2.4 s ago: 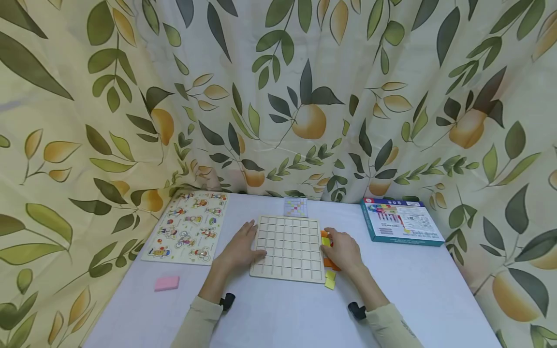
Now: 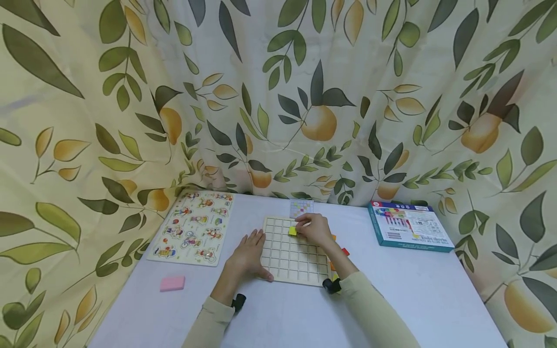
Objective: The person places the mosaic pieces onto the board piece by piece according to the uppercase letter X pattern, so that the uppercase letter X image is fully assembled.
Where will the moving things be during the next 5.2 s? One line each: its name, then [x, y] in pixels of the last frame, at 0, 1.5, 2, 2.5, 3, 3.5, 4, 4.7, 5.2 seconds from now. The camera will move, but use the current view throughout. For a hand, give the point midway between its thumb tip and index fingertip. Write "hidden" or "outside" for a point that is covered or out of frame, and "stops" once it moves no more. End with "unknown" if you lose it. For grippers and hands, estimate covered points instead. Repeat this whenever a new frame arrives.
yellow mosaic tile: [292, 231] [278, 229] stops
yellow mosaic tile: [335, 255] [335, 255] [335, 255] [335, 255] [335, 255] [335, 255] [336, 252] [317, 242] [299, 238]
right hand: [305, 224] [291, 225] [302, 225] [324, 231] [341, 247] [344, 253] [346, 245] [328, 234] [309, 230]

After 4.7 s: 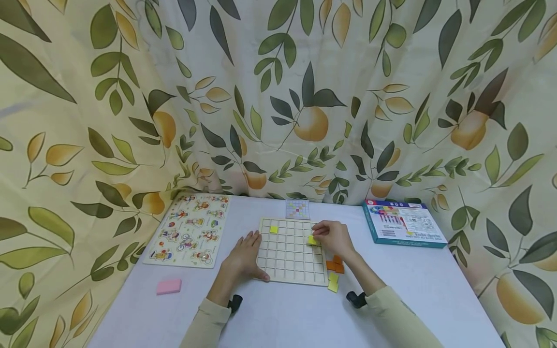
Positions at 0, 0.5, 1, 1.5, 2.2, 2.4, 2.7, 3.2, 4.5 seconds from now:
yellow mosaic tile: [312, 241] [294, 237] [283, 237] stops
right hand: [323, 233] [305, 229] [294, 231] [292, 232] [296, 232] [302, 231] [319, 233] [343, 243] [345, 248]

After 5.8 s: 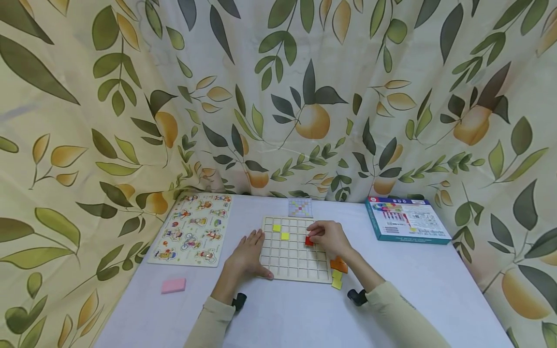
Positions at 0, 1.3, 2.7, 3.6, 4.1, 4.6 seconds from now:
red mosaic tile: [309, 242] [294, 245] stops
yellow mosaic tile: [337, 275] [337, 275] [337, 275] [336, 274] [332, 265] [316, 255]
right hand: [319, 234] [302, 240] [346, 272] [346, 272] [342, 259] [327, 247]

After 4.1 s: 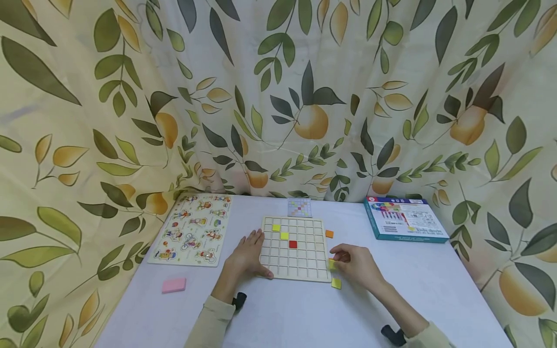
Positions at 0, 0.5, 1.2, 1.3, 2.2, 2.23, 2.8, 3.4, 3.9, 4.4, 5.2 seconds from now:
yellow mosaic tile: [332, 264] [315, 254] [304, 252] stops
yellow mosaic tile: [336, 283] [336, 283] [336, 283] [336, 283] [336, 283] [336, 283] [336, 283] [336, 283] [337, 283] [336, 283] [319, 265]
right hand: [341, 258] [326, 246] [313, 246] [313, 246] [312, 248] [313, 248] [326, 257] [342, 276] [342, 279] [343, 275] [328, 256]

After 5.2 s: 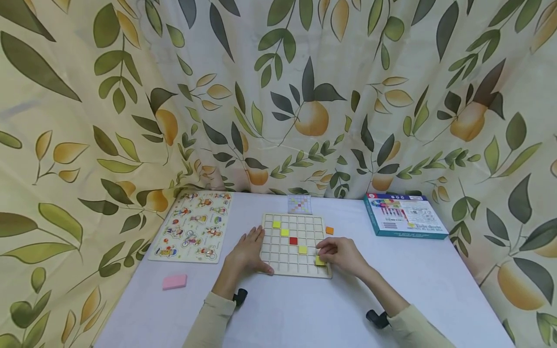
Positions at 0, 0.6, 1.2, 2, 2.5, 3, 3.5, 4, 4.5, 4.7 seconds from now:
orange mosaic tile: [332, 258] [332, 258] [332, 258] [332, 258] [334, 259] [333, 258] [330, 244] [319, 233] [312, 227] [310, 227]
right hand: [328, 252] [319, 251] [321, 253] [345, 256] [344, 258] [342, 258] [340, 241] [331, 227] [323, 221] [322, 221]

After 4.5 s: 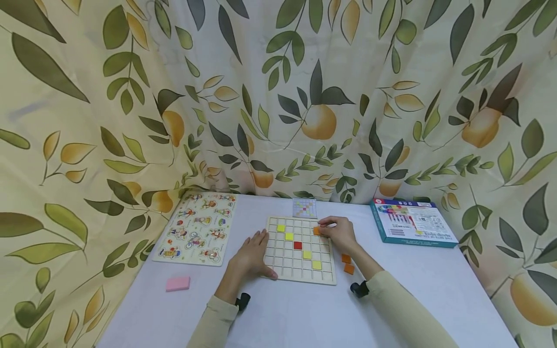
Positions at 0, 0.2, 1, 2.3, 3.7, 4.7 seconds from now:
orange mosaic tile: [335, 235] [335, 235] [335, 235] [323, 237] [307, 238] [307, 239]
right hand: [329, 226] [327, 226] [342, 228] [335, 230] [321, 234] [355, 258]

